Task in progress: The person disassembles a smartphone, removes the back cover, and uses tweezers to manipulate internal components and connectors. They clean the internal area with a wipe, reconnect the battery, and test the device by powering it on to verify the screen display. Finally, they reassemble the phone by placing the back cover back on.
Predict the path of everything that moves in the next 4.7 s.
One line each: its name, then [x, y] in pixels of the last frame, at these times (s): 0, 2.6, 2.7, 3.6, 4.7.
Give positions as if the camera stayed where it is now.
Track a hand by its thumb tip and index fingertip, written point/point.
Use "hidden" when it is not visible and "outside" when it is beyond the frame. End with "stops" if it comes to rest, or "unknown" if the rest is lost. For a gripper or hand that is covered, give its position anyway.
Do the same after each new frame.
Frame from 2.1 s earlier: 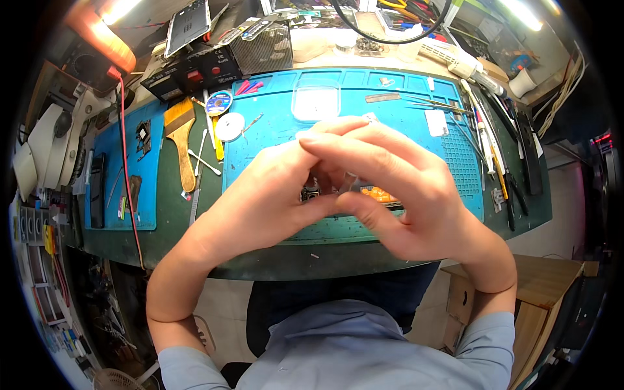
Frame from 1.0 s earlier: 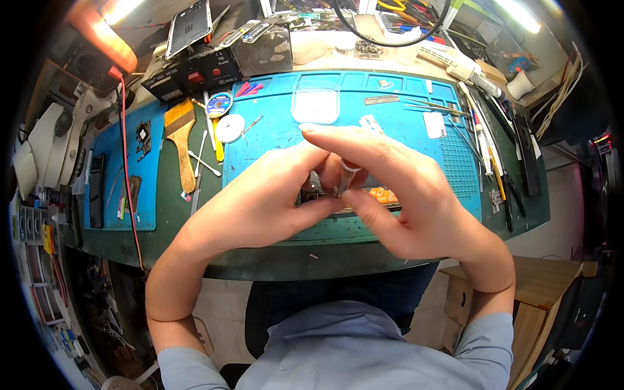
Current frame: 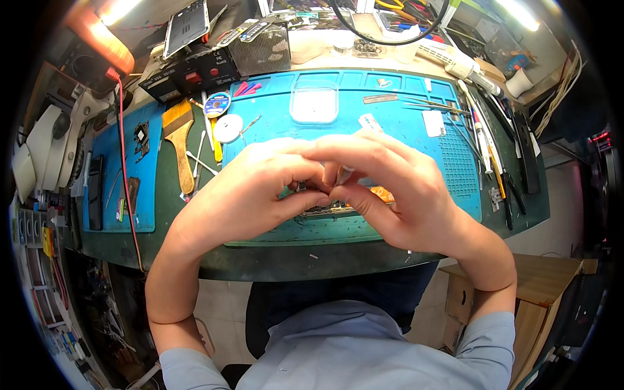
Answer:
small precision screwdriver: [342, 176] hidden hidden [342, 174] [318, 167]
left hand: [318, 207]/[320, 186] outside outside [295, 101]/[300, 68] [303, 211]/[304, 196]

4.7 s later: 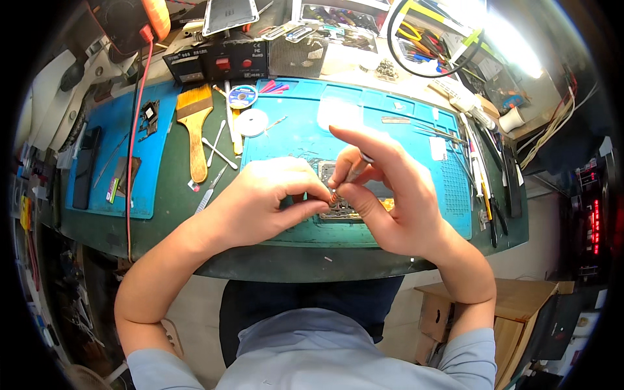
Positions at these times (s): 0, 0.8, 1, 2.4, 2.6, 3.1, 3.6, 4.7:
small precision screwdriver: [356, 171] [339, 181] [341, 176] [354, 174] [381, 157] [409, 126] [404, 133] [371, 167]
left hand: [320, 213]/[324, 198] [327, 208]/[334, 154] [338, 210]/[335, 162] [326, 213]/[328, 184] [315, 214]/[317, 205] [310, 210]/[314, 201] [309, 213]/[311, 203] [307, 141]/[311, 127]
right hand: [345, 187]/[329, 127] [342, 186]/[308, 141] [334, 197]/[305, 142] [355, 188]/[328, 123] [381, 160]/[372, 93] [413, 125]/[408, 71] [404, 134]/[400, 78] [370, 180]/[351, 125]

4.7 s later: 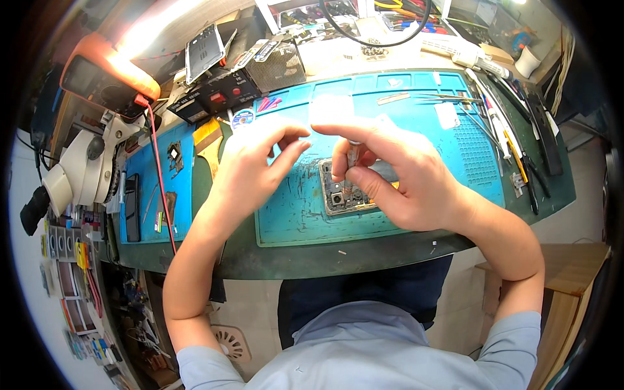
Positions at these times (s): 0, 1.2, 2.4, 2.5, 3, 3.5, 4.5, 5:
small precision screwdriver: [352, 159] [338, 186] [350, 176] [355, 170] [370, 138] [356, 135] [321, 148] [324, 144]
left hand: [303, 146]/[304, 132] [342, 210]/[344, 134] [344, 218]/[339, 186] [343, 218]/[338, 193] [334, 212]/[338, 204] [315, 122]/[316, 112] [330, 171]/[326, 133] [331, 175]/[329, 140]
right hand: [361, 170]/[314, 126] [345, 196]/[294, 163] [348, 191]/[303, 144] [351, 186]/[307, 136] [365, 143]/[338, 82] [354, 135]/[332, 81] [326, 163]/[280, 123] [333, 154]/[284, 111]

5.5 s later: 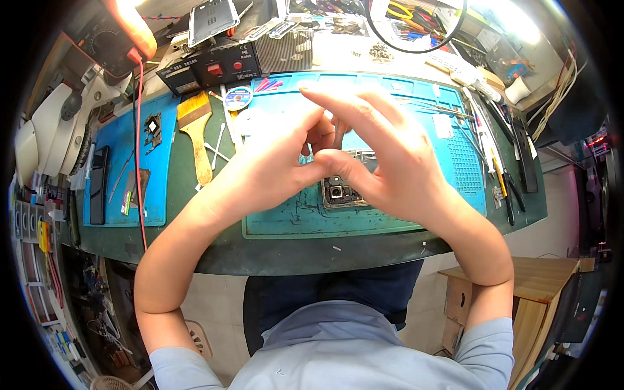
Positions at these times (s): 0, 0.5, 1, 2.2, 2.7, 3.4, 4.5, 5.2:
small precision screwdriver: [339, 136] [350, 130] [346, 138] [336, 151] [349, 134] [341, 126] [331, 123] [342, 112]
left hand: [333, 165]/[336, 125] [332, 175]/[326, 149] [320, 180]/[323, 171] [333, 179]/[328, 145] [331, 168]/[327, 141] [328, 159]/[333, 125] [332, 158]/[335, 120] [331, 156]/[325, 135]
right hand: [338, 144]/[306, 87] [340, 146]/[317, 86] [338, 152]/[312, 100] [345, 155]/[301, 101] [342, 152]/[314, 90] [337, 136]/[311, 89] [334, 142]/[299, 79] [340, 124]/[312, 68]

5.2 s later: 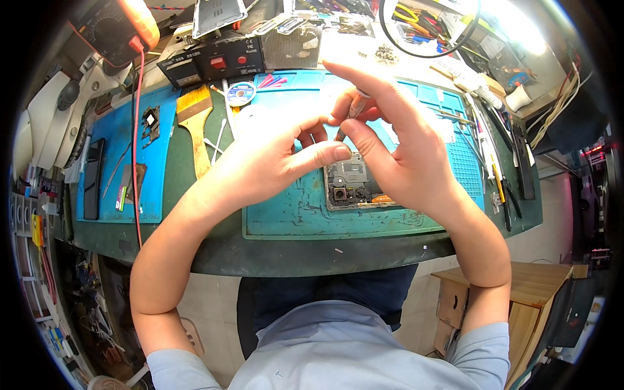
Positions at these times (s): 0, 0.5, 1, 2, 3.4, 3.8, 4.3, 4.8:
small precision screwdriver: [352, 113] [346, 118] [340, 116] [339, 116] [366, 114] [364, 115] [359, 116] [359, 112]
left hand: [335, 157]/[330, 135] [325, 150]/[324, 141] [336, 150]/[333, 111] [323, 150]/[331, 114] [336, 150]/[336, 143] [336, 151]/[337, 143] [349, 141]/[353, 106] [341, 149]/[338, 113]
right hand: [349, 126]/[325, 66] [342, 131]/[314, 83] [343, 128]/[312, 74] [339, 128]/[310, 69] [364, 124]/[349, 66] [361, 126]/[343, 73] [359, 123]/[331, 76] [360, 118]/[331, 63]

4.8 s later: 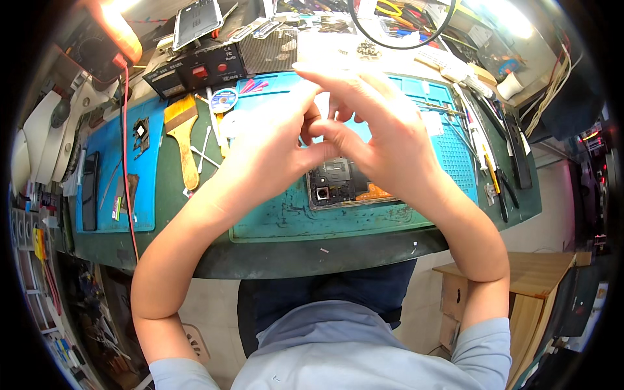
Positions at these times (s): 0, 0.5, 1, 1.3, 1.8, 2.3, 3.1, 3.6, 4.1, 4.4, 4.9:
small precision screwdriver: [332, 110] [334, 106] [332, 110] [336, 110] [367, 92] [395, 81] [415, 72] [401, 91] [406, 103] [409, 112] [414, 129]
opened smartphone with orange flex cable: [358, 179] [358, 179] [358, 179] [358, 179] [358, 179] [358, 179] [358, 179] [358, 179] [364, 170] [364, 161] [370, 146]
left hand: [324, 149]/[319, 112] [330, 147]/[333, 106] [330, 146]/[333, 109] [328, 150]/[323, 123] [316, 156]/[315, 149] [310, 153]/[305, 148] [307, 98]/[310, 88] [302, 183]/[300, 124] [307, 203]/[321, 123] [304, 198]/[312, 115] [307, 195]/[291, 134]
right hand: [336, 116]/[299, 63] [336, 123]/[304, 65] [338, 120]/[303, 66] [339, 119]/[311, 62] [361, 96]/[351, 40] [392, 81]/[389, 27] [411, 73]/[414, 25] [406, 105]/[399, 73] [394, 164]/[391, 137] [396, 159]/[388, 144] [429, 158]/[412, 146]

